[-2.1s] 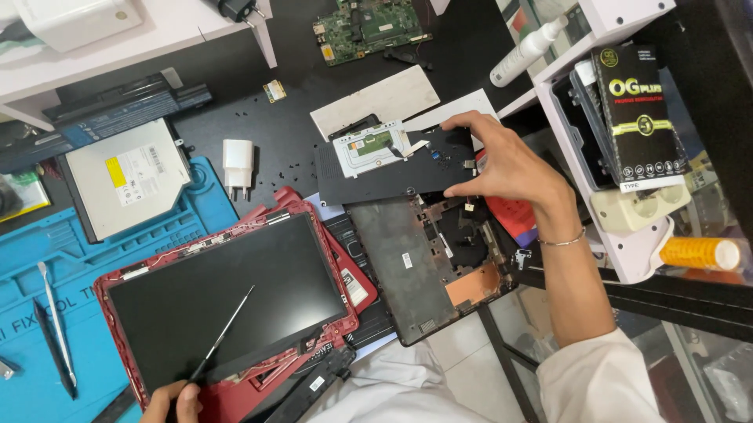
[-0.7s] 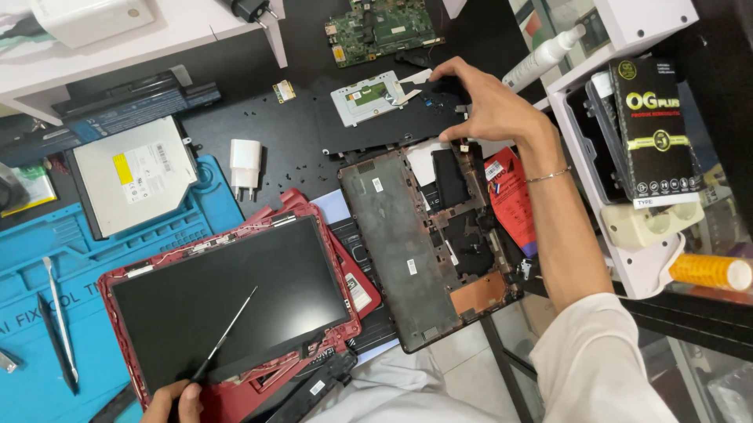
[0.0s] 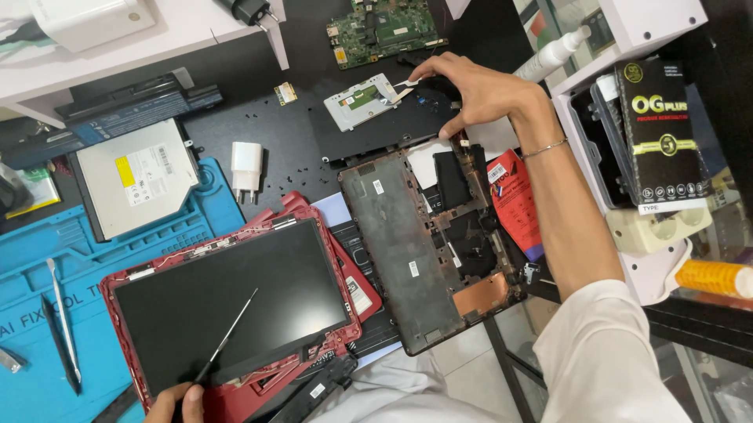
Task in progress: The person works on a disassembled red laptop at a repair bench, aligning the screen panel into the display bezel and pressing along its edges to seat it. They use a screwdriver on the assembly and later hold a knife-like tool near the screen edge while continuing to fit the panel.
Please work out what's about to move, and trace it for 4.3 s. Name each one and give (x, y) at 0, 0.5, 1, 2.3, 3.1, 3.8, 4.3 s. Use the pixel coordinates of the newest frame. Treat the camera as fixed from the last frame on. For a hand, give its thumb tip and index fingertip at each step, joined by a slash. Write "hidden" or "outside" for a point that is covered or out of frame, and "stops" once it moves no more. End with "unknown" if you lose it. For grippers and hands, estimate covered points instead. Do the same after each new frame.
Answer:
black-handled screwdriver: (219, 348) (216, 351) (217, 350) (139, 375) (92, 410) (96, 395) (86, 398)
red laptop lid with screen panel: (229, 307) (229, 307) (229, 307) (243, 300) (256, 296) (258, 297) (263, 294)
left hand: (193, 383)/(187, 388) (193, 385)/(191, 389) (193, 385)/(189, 389) outside outside outside (87, 413)/(75, 414)
right hand: (447, 139)/(413, 78) (449, 130)/(410, 74) (446, 127)/(410, 69) (342, 328)/(338, 289) (338, 333)/(341, 281) stops

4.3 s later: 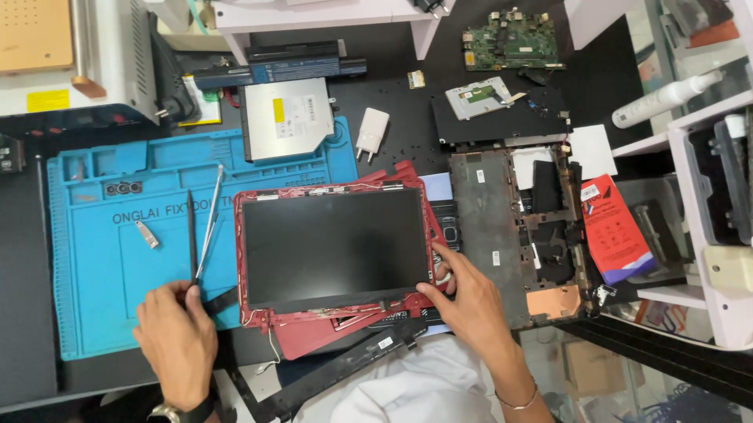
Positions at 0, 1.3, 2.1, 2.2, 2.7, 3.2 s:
black-handled screwdriver: (196, 280) (185, 288) (213, 244) (215, 243) (215, 245) (178, 265)
left hand: (195, 291)/(185, 289) (194, 267)/(191, 267) (209, 280)/(209, 265) (211, 284)/(210, 263) (207, 285)/(207, 263) (178, 283)/(175, 269)

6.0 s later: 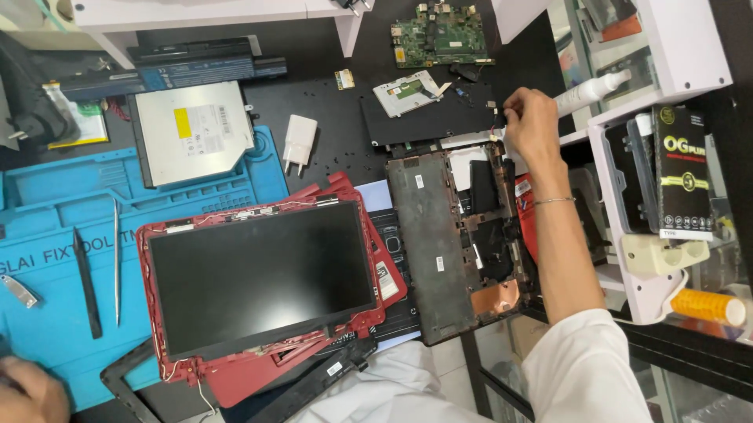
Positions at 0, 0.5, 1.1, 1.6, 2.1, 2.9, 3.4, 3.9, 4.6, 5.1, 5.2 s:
black-handled screwdriver: (5, 358) (33, 347) (38, 383) stops
red laptop lid with screen panel: (261, 282) (261, 282) (267, 274) (267, 279) (267, 281) (268, 280) (265, 285) (267, 282) (266, 282) (285, 259) (283, 262)
left hand: (17, 382)/(35, 394) (43, 359)/(28, 350) (178, 330)/(149, 308) (183, 334)/(162, 306) (183, 334)/(162, 306) (183, 336)/(133, 315) (171, 345)/(148, 323) (177, 335)/(159, 313) (190, 333)/(157, 310) (205, 391)/(211, 376) (216, 395)/(221, 382)
right hand: (509, 113)/(510, 107) (495, 109)/(497, 99) (367, 278)/(369, 242) (363, 280)/(363, 249) (365, 278)/(364, 250) (373, 278)/(379, 235) (374, 271)/(374, 245) (362, 276)/(368, 236) (351, 290)/(362, 237) (374, 282)/(386, 239) (374, 286)/(386, 242)

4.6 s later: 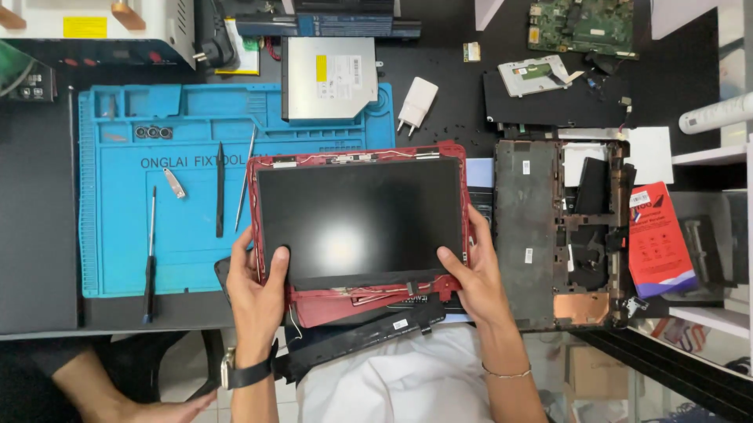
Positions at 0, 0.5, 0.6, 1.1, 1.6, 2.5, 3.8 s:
red laptop lid with screen panel: (360, 223) (386, 204) (385, 205) (359, 226) (358, 226) (371, 224) (374, 224)
left hand: (284, 251)/(259, 224) (285, 306)/(291, 296) (294, 313)/(299, 304) (287, 326)/(294, 325) (281, 327)/(289, 324) (274, 328)/(273, 305) (273, 317)/(267, 306)
right hand: (437, 254)/(458, 206) (465, 250)/(485, 212) (464, 254)/(484, 215) (444, 274)/(459, 234) (439, 275)/(449, 237) (443, 270)/(460, 236) (447, 268)/(462, 237)

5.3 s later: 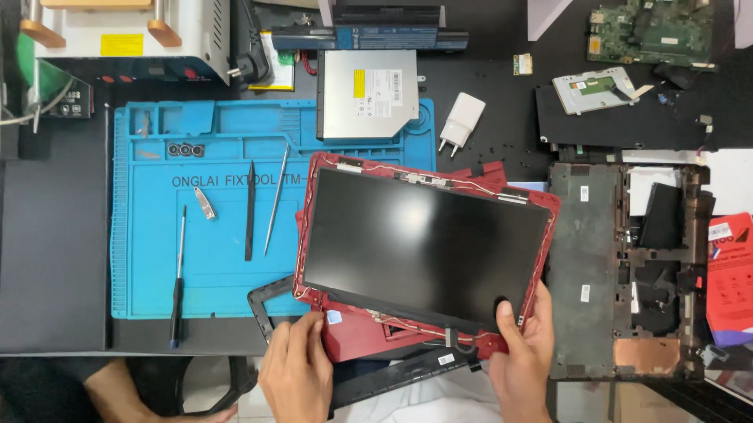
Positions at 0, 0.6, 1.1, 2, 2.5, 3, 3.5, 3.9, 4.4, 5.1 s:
red laptop lid with screen panel: (427, 250) (425, 249) (420, 248) (399, 248) stops
left hand: (318, 322)/(315, 316) (321, 325)/(319, 318) (329, 329)/(328, 317) (307, 332)/(303, 314) (311, 325)/(310, 312) (319, 319)/(312, 316) (310, 355)/(315, 330) (303, 330)/(300, 313) (295, 332)/(300, 309) (296, 339)/(300, 311)
right hand: (503, 301)/(523, 267) (498, 300)/(521, 266) (497, 296)/(520, 259) (492, 298)/(510, 261) (350, 342)/(331, 314) (329, 330)/(320, 308) (323, 333)/(313, 307) (320, 337)/(313, 313) (312, 332)/(312, 311) (328, 318)/(327, 312)

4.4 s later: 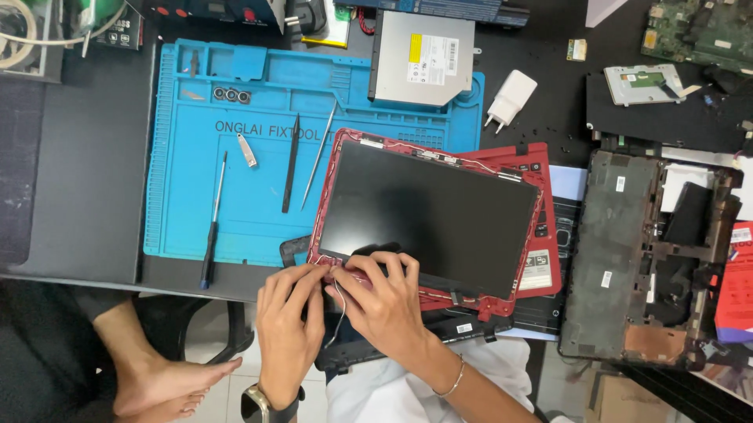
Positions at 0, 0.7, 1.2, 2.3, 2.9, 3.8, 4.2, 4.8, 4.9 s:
left hand: (316, 289)/(322, 267) (317, 295)/(323, 268) (316, 309)/(328, 272) (316, 297)/(334, 271) (321, 307)/(333, 266) (310, 305)/(336, 264) (334, 302)/(333, 283) (304, 302)/(333, 261) (298, 305)/(329, 261)
right hand: (332, 291)/(334, 270) (349, 279)/(349, 273) (347, 277)/(350, 273) (351, 283)/(354, 278) (349, 290)/(350, 282) (356, 277)/(364, 276) (370, 280)/(365, 270) (379, 300)/(369, 281) (377, 300)/(367, 279)

